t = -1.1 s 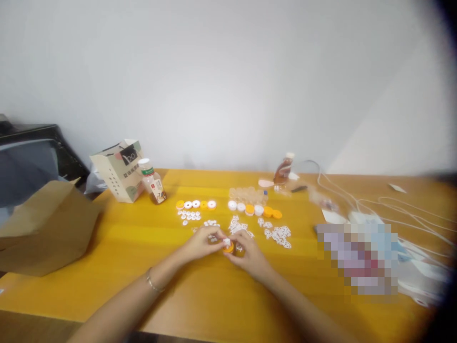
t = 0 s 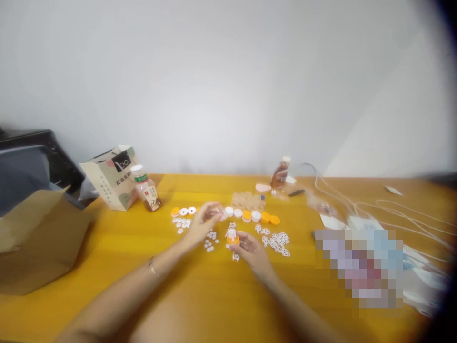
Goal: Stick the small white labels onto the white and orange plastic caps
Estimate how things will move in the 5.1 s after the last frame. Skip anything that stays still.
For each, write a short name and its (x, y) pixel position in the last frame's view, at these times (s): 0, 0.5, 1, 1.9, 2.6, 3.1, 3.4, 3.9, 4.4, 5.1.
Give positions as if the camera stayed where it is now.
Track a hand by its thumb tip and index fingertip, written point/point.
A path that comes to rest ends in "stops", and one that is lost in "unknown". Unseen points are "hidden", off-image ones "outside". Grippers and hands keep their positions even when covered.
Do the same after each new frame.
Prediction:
orange cap assembly with white label: (233, 240) (232, 243) (233, 244) (232, 246) (231, 244) (230, 244) (230, 244) (229, 245) (228, 249) (229, 246)
clear plastic dome: (222, 215) (227, 236) (228, 236) (227, 239) (226, 236) (227, 236) (228, 235) (227, 237) stops
left hand: (220, 214)/(220, 204) (227, 239)/(225, 226) (228, 241)/(228, 229) (230, 240)/(226, 235) (225, 239)/(228, 220) (221, 233)/(225, 217) (223, 237)/(226, 217) (224, 236)/(222, 216) (224, 239)/(228, 226) (230, 247)/(228, 229)
right hand: (232, 245)/(234, 234) (230, 248)/(230, 234) (229, 248)/(233, 241) (229, 249)/(233, 241) (231, 247)/(230, 242) (232, 245)/(230, 240) (232, 244)/(231, 241) (229, 247)/(231, 241) (233, 246)/(228, 240) (234, 246)/(238, 244)

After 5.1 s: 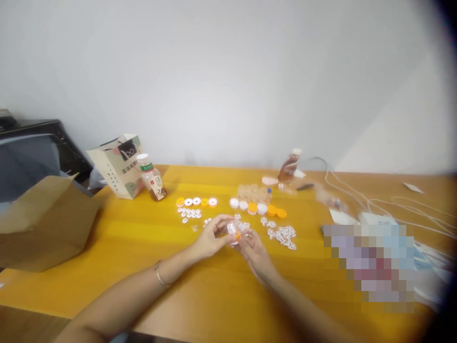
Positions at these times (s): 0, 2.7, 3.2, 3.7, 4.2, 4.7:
orange cap assembly with white label: (236, 236) (307, 199) stops
clear plastic dome: (231, 229) (308, 196) stops
left hand: (236, 238)/(234, 221) (238, 342)/(262, 301) (241, 341)/(264, 304) (198, 228)/(202, 227) (187, 220)/(189, 220) (202, 226)/(202, 229)

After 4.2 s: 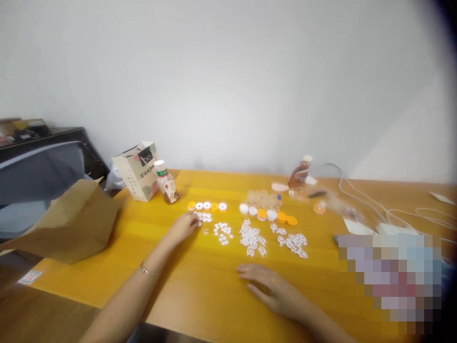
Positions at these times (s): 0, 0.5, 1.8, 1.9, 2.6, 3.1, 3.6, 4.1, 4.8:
orange cap with center hole: (191, 206) (191, 206) (190, 199) (200, 203) (232, 253) stops
left hand: (198, 223)/(200, 224) (213, 230)/(213, 232) (196, 203)/(194, 199) (203, 208)/(203, 202) (233, 259)/(239, 252) (231, 260)/(237, 245) (201, 229)/(203, 232) (208, 230)/(207, 233) (230, 249)/(232, 250)
right hand: (252, 286)/(239, 277) (252, 285)/(238, 277) (251, 285)/(240, 277) (251, 285)/(239, 277) (251, 285)/(239, 277) (249, 277)/(238, 271) (249, 251)/(243, 254) (244, 265)/(233, 256) (241, 268)/(230, 258)

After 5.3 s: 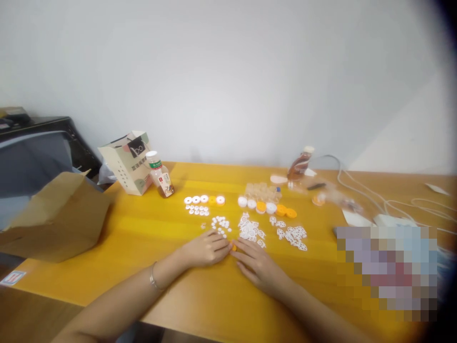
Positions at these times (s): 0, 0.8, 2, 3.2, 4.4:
orange cap with center hole: (233, 248) (232, 248) (233, 245) (241, 234) (241, 236)
right hand: (241, 262)/(229, 254) (243, 262)/(233, 245) (244, 258)/(233, 246) (241, 238)/(238, 228) (241, 242)/(238, 227)

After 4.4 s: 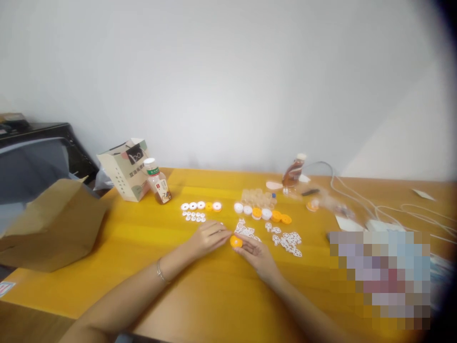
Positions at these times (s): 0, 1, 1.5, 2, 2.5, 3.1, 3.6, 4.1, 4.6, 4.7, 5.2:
left hand: (227, 239)/(232, 235) (223, 238)/(232, 237) (223, 235)/(225, 233) (223, 234)/(221, 234) (228, 246)/(232, 242) (227, 247)/(234, 247) (226, 251)/(237, 247) (226, 249)/(238, 242) (224, 224)/(230, 217) (228, 218)/(233, 213) (241, 210)/(241, 202)
right hand: (236, 249)/(233, 234) (238, 247)/(236, 235) (235, 248)/(233, 237) (234, 250)/(232, 237) (233, 254)/(233, 242) (234, 255)/(237, 246) (235, 254)/(235, 248) (236, 252)/(235, 237) stops

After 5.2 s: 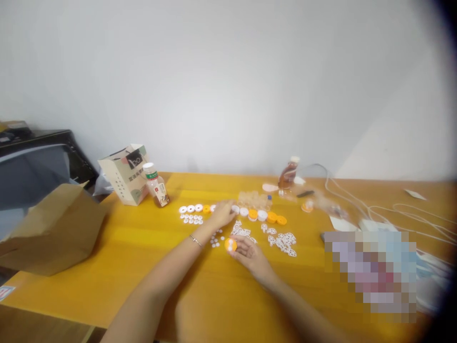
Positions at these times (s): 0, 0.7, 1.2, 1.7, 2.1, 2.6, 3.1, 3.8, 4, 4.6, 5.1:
orange cap with center hole: (231, 245) (235, 241) (234, 241) (233, 243) (235, 244) (234, 247) (233, 250) (230, 254) (229, 253) (230, 251) (229, 255)
white plastic cap: (235, 210) (220, 229) (225, 234) (222, 236) (226, 239) (228, 245) (229, 250) (227, 250) (227, 249) (226, 246) (226, 251)
left hand: (237, 212)/(237, 204) (217, 231)/(223, 221) (222, 238)/(225, 228) (219, 236)/(220, 230) (226, 245)/(230, 232) (228, 252)/(236, 238) (227, 254)/(237, 244) (228, 255)/(233, 246) (228, 253)/(232, 245) (227, 253)/(234, 242) (227, 257)/(236, 246)
right hand: (231, 251)/(230, 239) (234, 247)/(234, 235) (233, 248)/(233, 235) (232, 249)/(232, 236) (232, 250)/(232, 236) (231, 253)/(230, 240) (231, 257)/(231, 246) (232, 255)/(226, 248) stops

